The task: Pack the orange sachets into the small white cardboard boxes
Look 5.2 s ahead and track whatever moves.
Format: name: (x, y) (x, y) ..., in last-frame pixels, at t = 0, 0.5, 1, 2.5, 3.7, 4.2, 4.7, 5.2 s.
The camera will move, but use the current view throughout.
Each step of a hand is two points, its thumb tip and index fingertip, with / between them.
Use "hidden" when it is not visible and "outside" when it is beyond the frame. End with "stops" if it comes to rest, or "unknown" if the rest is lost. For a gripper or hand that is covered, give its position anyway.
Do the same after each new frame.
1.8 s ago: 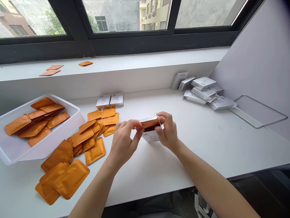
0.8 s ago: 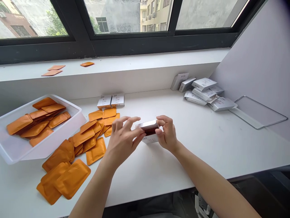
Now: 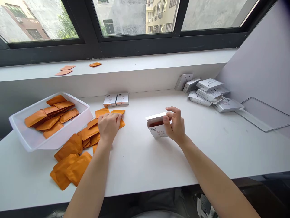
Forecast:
small white cardboard box: (157, 126) (155, 131) (161, 126) (154, 132) (162, 132) (159, 130) stops
orange sachet: (117, 113) (128, 132) (138, 114) (142, 132) (148, 141) stops
left hand: (121, 114)/(120, 117) (122, 118)/(124, 122) (132, 122)/(141, 128) (138, 132)/(134, 134) (150, 135)/(157, 126) (147, 134)/(155, 127) (147, 134)/(152, 130) (148, 134)/(151, 131)
right hand: (164, 117)/(166, 111) (160, 123)/(160, 116) (166, 120)/(163, 119) (166, 130)/(160, 129) (172, 129)/(168, 128) (169, 121)/(167, 125) (167, 118)/(167, 125) (166, 119)/(166, 125)

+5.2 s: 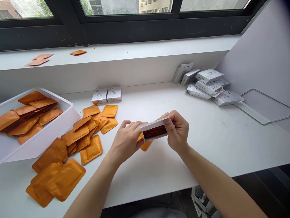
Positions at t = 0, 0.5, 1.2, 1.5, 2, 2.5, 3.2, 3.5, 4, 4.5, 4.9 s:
small white cardboard box: (155, 130) (155, 131) (164, 115) (161, 116) (153, 133) (147, 146) (149, 143) (154, 140) (156, 132) (156, 134) (155, 136)
orange sachet: (145, 144) (145, 144) (144, 135) (131, 116) (150, 129) (147, 160) (154, 152) (157, 158) (157, 147) (149, 148) (148, 165)
left hand: (144, 134)/(147, 131) (143, 135)/(150, 129) (142, 141)/(137, 131) (128, 122)/(127, 120) (138, 131)/(140, 130) (137, 161)/(143, 159) (142, 154)/(145, 154) (143, 152)/(146, 152) (143, 147)/(143, 148) (133, 147)/(135, 148) (127, 157)/(132, 155)
right hand: (166, 118)/(165, 126) (167, 120)/(165, 127) (177, 107)/(178, 117) (170, 108)/(172, 118) (170, 123)/(157, 127) (158, 189)/(145, 148) (148, 134)/(144, 134) (161, 158)/(144, 127) (157, 143)/(144, 130) (163, 142)/(142, 129) (165, 148)/(142, 134)

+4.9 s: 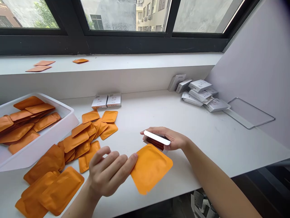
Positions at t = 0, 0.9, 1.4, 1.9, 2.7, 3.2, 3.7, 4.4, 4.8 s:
small white cardboard box: (156, 140) (157, 139) (157, 138) (158, 139) (159, 138) (158, 134) (156, 134) (160, 135) (158, 137)
orange sachet: (151, 168) (159, 180) (154, 177) (149, 175) (153, 161) (152, 160) (152, 158) (151, 156) (147, 156)
left hand: (130, 161)/(135, 159) (140, 173)/(143, 174) (137, 174)/(139, 170) (132, 172)/(136, 177) (141, 160)/(142, 164) (140, 158)/(142, 161) (141, 156)/(143, 159) (140, 155)/(143, 156) (130, 154)/(137, 155)
right hand: (166, 150)/(144, 139) (167, 143)/(141, 133) (166, 141)/(141, 132) (168, 144)/(143, 138) (165, 143)/(144, 138) (163, 136)/(144, 132) (162, 137)/(143, 133) (172, 145)/(142, 128) (171, 143)/(142, 126)

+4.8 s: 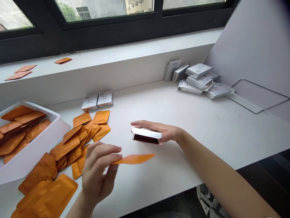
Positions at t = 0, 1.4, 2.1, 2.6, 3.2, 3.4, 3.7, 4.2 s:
small white cardboard box: (147, 136) (152, 138) (152, 139) (152, 139) (150, 143) (149, 144) (148, 146) (143, 147)
orange sachet: (135, 159) (153, 142) (150, 142) (148, 142) (150, 148) (150, 148) hidden hidden
left hand: (115, 159)/(122, 159) (130, 139)/(137, 139) (128, 142)/(135, 141) (128, 141)/(132, 141) (134, 143)/(139, 142) (137, 143)/(141, 142) (139, 142)/(142, 144) (140, 144)/(139, 148)
right hand: (160, 142)/(130, 125) (158, 130)/(136, 138) (160, 140)/(133, 135) (168, 144)/(131, 132) (168, 162)/(141, 147) (164, 160)/(140, 147) (159, 165)/(134, 149) (150, 175)/(130, 152)

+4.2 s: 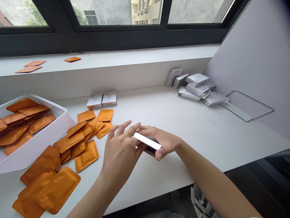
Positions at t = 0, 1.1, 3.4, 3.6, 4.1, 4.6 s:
small white cardboard box: (148, 144) (149, 132) hidden hidden hidden hidden
small white cardboard box: (110, 99) (110, 99) (110, 99) (110, 99) (116, 107) (138, 143)
orange sachet: (105, 115) (105, 115) (105, 115) (105, 115) (105, 115) (117, 158)
left hand: (145, 141)/(143, 145) (143, 136)/(139, 130) (151, 152)/(151, 153) (148, 148)/(149, 148) (130, 130)/(132, 128) (134, 130)/(132, 127)
right hand: (157, 165)/(136, 147) (149, 131)/(142, 119) (289, 201)/(272, 192) (149, 128)/(143, 127) (122, 116)/(119, 107) (135, 138)/(133, 124)

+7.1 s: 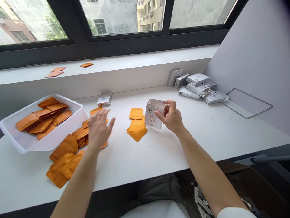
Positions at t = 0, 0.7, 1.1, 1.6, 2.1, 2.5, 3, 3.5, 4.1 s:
small white cardboard box: (155, 114) (153, 116) (156, 113) (156, 113) (159, 108) (158, 108) (154, 112) (150, 120) (150, 119)
orange sachet: hidden (120, 120) (140, 114) stops
orange sachet: hidden hidden hidden (120, 122) (132, 120) (132, 120) (129, 120) (132, 120) (131, 122)
left hand: (115, 119)/(111, 110) (118, 128)/(116, 120) (122, 122)/(122, 114) (125, 131)/(129, 124) (117, 128)/(117, 121) (132, 124)/(128, 115) (125, 123)/(121, 116) (131, 122)/(125, 117) (130, 123)/(127, 119)
right hand: (154, 111)/(163, 105) (152, 114)/(160, 107) (156, 110)/(165, 103) (156, 109)/(165, 103) (162, 105)/(172, 100) (162, 105)/(171, 100) (158, 108)/(166, 103) (152, 116)/(159, 109) (152, 115)/(159, 108)

